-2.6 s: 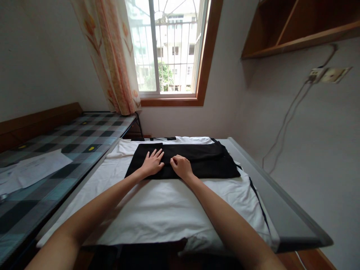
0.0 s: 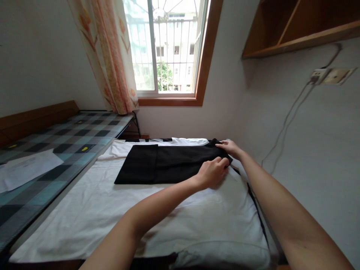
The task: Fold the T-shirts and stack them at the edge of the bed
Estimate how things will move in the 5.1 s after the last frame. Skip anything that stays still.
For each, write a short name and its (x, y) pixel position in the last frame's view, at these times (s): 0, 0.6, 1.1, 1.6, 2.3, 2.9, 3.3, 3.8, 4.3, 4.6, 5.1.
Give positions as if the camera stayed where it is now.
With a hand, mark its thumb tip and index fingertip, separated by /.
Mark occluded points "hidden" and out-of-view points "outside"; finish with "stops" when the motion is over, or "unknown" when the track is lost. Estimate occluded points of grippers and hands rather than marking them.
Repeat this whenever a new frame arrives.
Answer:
black folded garment: (175, 164) (158, 163) (155, 163) (155, 164) (154, 165) (156, 164) stops
left hand: (228, 169)/(227, 166) (175, 169)/(178, 169) (165, 175)/(166, 175) (164, 175)/(165, 175) (161, 173)/(166, 171) (161, 178)/(165, 177) (160, 178)/(163, 178) (163, 175)/(167, 171) (181, 159)/(177, 150) (180, 163)/(175, 152) (181, 172)/(177, 156)
right hand: (214, 145)/(216, 145) (172, 140)/(173, 137) (162, 148)/(163, 144) (174, 152)/(174, 146) (193, 177)/(190, 165) (183, 164)/(185, 164) (173, 158)/(180, 150) (181, 157)/(182, 151) (189, 152)/(186, 147) (186, 157)/(185, 151) (183, 156)/(181, 152)

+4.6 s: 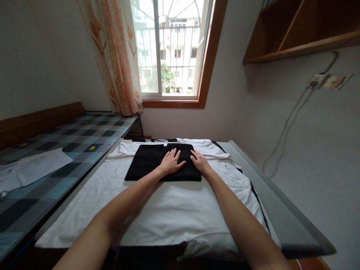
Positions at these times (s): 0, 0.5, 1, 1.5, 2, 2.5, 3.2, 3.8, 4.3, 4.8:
left hand: (185, 163)/(181, 152) (187, 171)/(183, 156) (183, 162)/(179, 153) (182, 162)/(179, 155) (182, 163)/(179, 157) (172, 164)/(170, 155) (155, 179)/(166, 172) (158, 176)/(162, 174) (169, 179)/(173, 174) (181, 178)/(183, 174)
right hand: (191, 157)/(190, 151) (189, 156)/(186, 152) (188, 157)/(185, 153) (188, 157)/(186, 153) (188, 157)/(186, 153) (188, 157)/(185, 153) (188, 157)/(185, 153) (174, 173)/(170, 164) (186, 153)/(182, 151) (181, 143)/(184, 147)

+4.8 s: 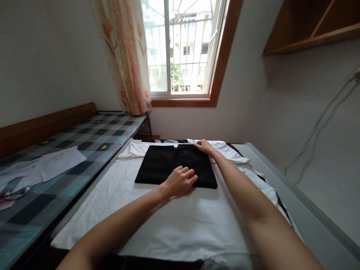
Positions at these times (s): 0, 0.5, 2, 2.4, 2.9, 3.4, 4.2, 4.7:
left hand: (194, 184)/(195, 180) (202, 184)/(203, 182) (196, 176)/(189, 161) (196, 176)/(189, 161) (178, 177)/(180, 164) (162, 182)/(175, 176) (173, 177)/(178, 170) (170, 158)/(171, 155)
right hand: (192, 144)/(196, 149) (194, 144)/(197, 147) (187, 153)/(187, 148) (197, 162)/(199, 154) (198, 164)/(200, 156) (199, 165)/(201, 156) (184, 164)/(184, 154) (184, 164)/(185, 154)

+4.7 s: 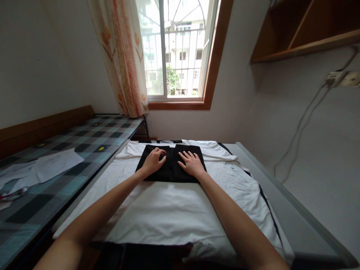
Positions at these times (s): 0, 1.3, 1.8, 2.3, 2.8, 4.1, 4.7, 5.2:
left hand: (165, 156)/(166, 154) (168, 147)/(169, 146) (169, 148)/(169, 146) (159, 154)/(158, 150) (158, 158)/(157, 151) (150, 165)/(150, 157) (171, 170)/(168, 156) (154, 165)/(154, 156)
right hand: (178, 162)/(179, 153) (169, 178)/(169, 177) (171, 179)/(169, 178) (170, 180)/(169, 179) (168, 180)/(168, 179) (191, 158)/(193, 152) (191, 158)/(193, 152) unknown

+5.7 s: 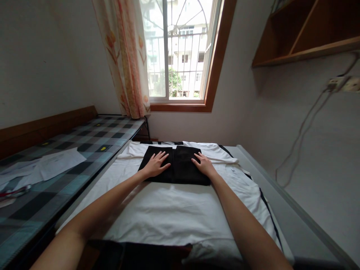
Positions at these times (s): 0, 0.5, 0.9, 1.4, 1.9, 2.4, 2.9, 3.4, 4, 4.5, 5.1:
black folded garment: (173, 165) (173, 165) (173, 165) (173, 165) (173, 164) (184, 171) stops
left hand: (170, 166)/(169, 156) (150, 158)/(148, 154) (148, 159)/(147, 153) (149, 163)/(148, 158) (148, 168)/(149, 157) (157, 177)/(158, 169) (156, 167)/(157, 166) (158, 163)/(158, 166) (153, 155)/(154, 159) (155, 157)/(154, 167) (156, 161)/(156, 161)
right hand: (192, 160)/(194, 154) (192, 159)/(194, 154) (193, 158)/(195, 154) (197, 158)/(203, 165) (197, 157)/(201, 158) (209, 163)/(212, 164) (208, 164)/(212, 168) (210, 160)/(213, 163) (210, 162)/(214, 165) stops

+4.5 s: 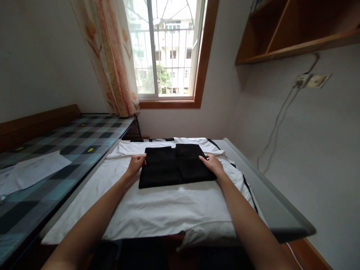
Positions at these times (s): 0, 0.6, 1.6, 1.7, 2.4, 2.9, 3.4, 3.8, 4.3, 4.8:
left hand: (147, 154)/(146, 164) (147, 158)/(148, 158) (148, 159)/(148, 161) (148, 159)/(148, 161) (158, 163)/(159, 163) (187, 157)/(188, 156) (189, 160)/(191, 157) (195, 162)/(196, 157) (198, 149)/(193, 147) (199, 149)/(190, 141)
right hand: (199, 157)/(204, 158) (198, 157)/(202, 158) (202, 155)/(204, 159) (201, 155)/(204, 159) (198, 158)/(203, 158) (198, 158)/(202, 159) (200, 155)/(201, 155) (203, 151)/(203, 155) (202, 149)/(199, 151) (204, 147)/(196, 148)

